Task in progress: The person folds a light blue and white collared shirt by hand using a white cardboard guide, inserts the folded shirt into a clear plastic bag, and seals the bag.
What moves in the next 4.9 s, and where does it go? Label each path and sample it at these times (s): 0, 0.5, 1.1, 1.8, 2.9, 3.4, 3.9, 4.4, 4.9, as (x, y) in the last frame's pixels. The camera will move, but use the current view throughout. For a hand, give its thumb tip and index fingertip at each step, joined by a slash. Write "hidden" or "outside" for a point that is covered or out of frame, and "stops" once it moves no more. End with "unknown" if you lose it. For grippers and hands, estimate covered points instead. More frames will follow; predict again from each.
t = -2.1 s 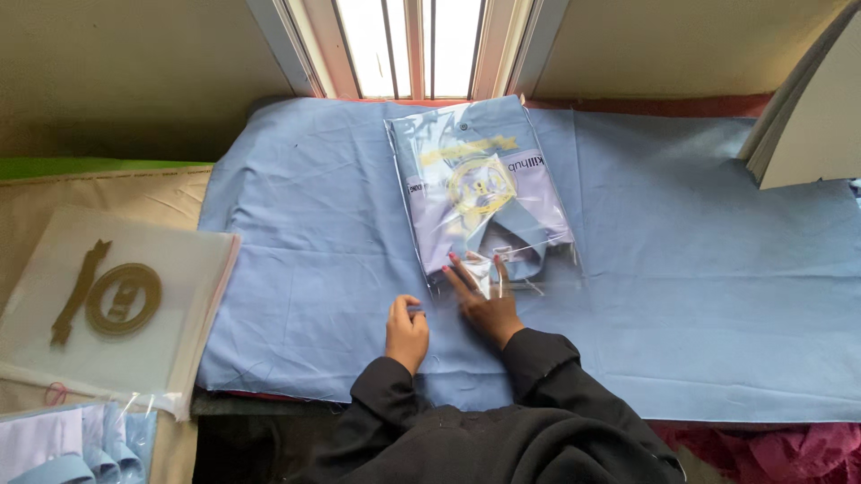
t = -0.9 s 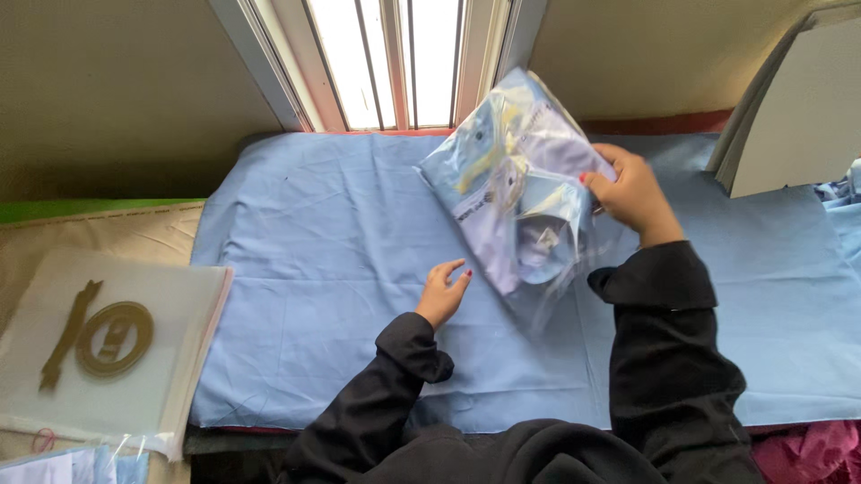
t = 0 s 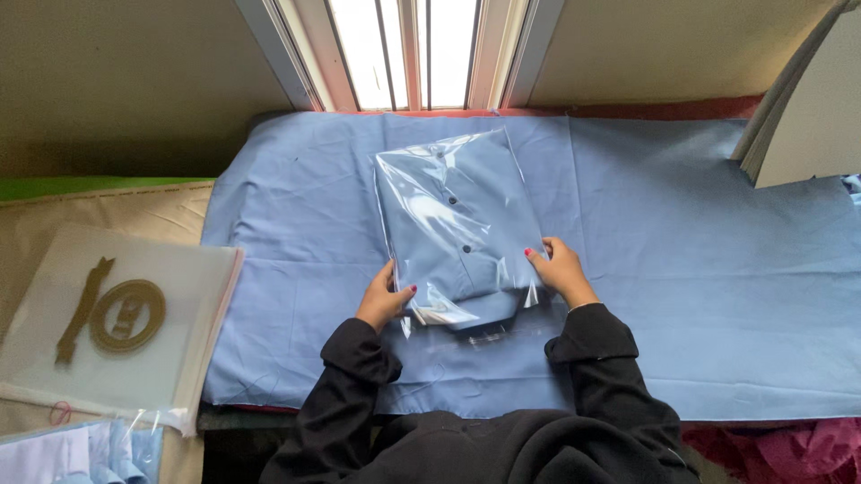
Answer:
folded blue and white shirt in clear plastic bag: (457, 229) (473, 206) (470, 208) (466, 209) (470, 200) (463, 198) (465, 205) (453, 212) (449, 200)
left hand: (414, 285)/(398, 257) (411, 300)/(406, 285) (403, 302)/(401, 288) (395, 306)/(397, 292) (400, 306)/(405, 296) (398, 287)/(398, 295) (407, 287)/(381, 278) (479, 287)/(489, 276) (218, 285)/(214, 268)
right hand: (528, 248)/(545, 235) (452, 296)/(449, 286) (415, 315)/(412, 308) (735, 340)/(733, 338) (544, 308)/(544, 301) (543, 274)/(546, 278) (534, 276)/(563, 274) (549, 291)/(557, 287) (517, 238)/(506, 227)

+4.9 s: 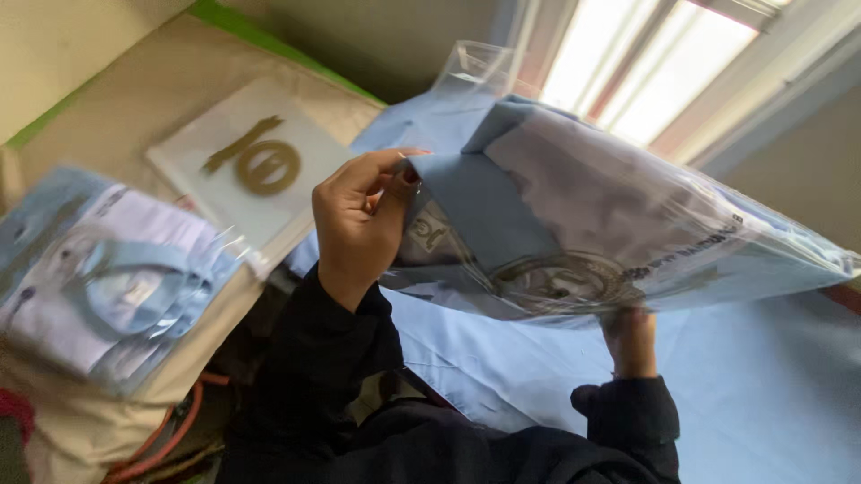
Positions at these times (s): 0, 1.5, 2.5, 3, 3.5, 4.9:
folded blue and white shirt in clear plastic bag: (605, 222) (81, 273) (107, 226) stops
light blue and white collared shirt: hidden outside outside outside outside (550, 298)
left hand: (410, 174)/(416, 160) (141, 337)/(187, 328) outside outside unknown
right hand: (624, 297)/(617, 282) (23, 237)/(15, 220) outside outside outside unknown

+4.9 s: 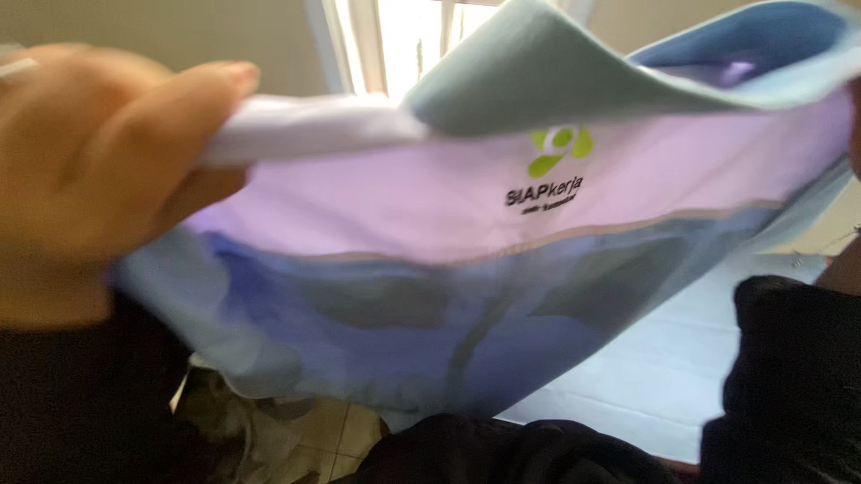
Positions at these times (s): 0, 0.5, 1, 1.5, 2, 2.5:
light blue and white collared shirt: (484, 262) (725, 352) (515, 224) (461, 238) (474, 243) (474, 243)
left hand: (290, 65)/(232, 4) (651, 323)/(691, 279) (354, 261)/(365, 256) (303, 292)/(304, 298) (292, 262)/(287, 276) (117, 283)/(132, 277)

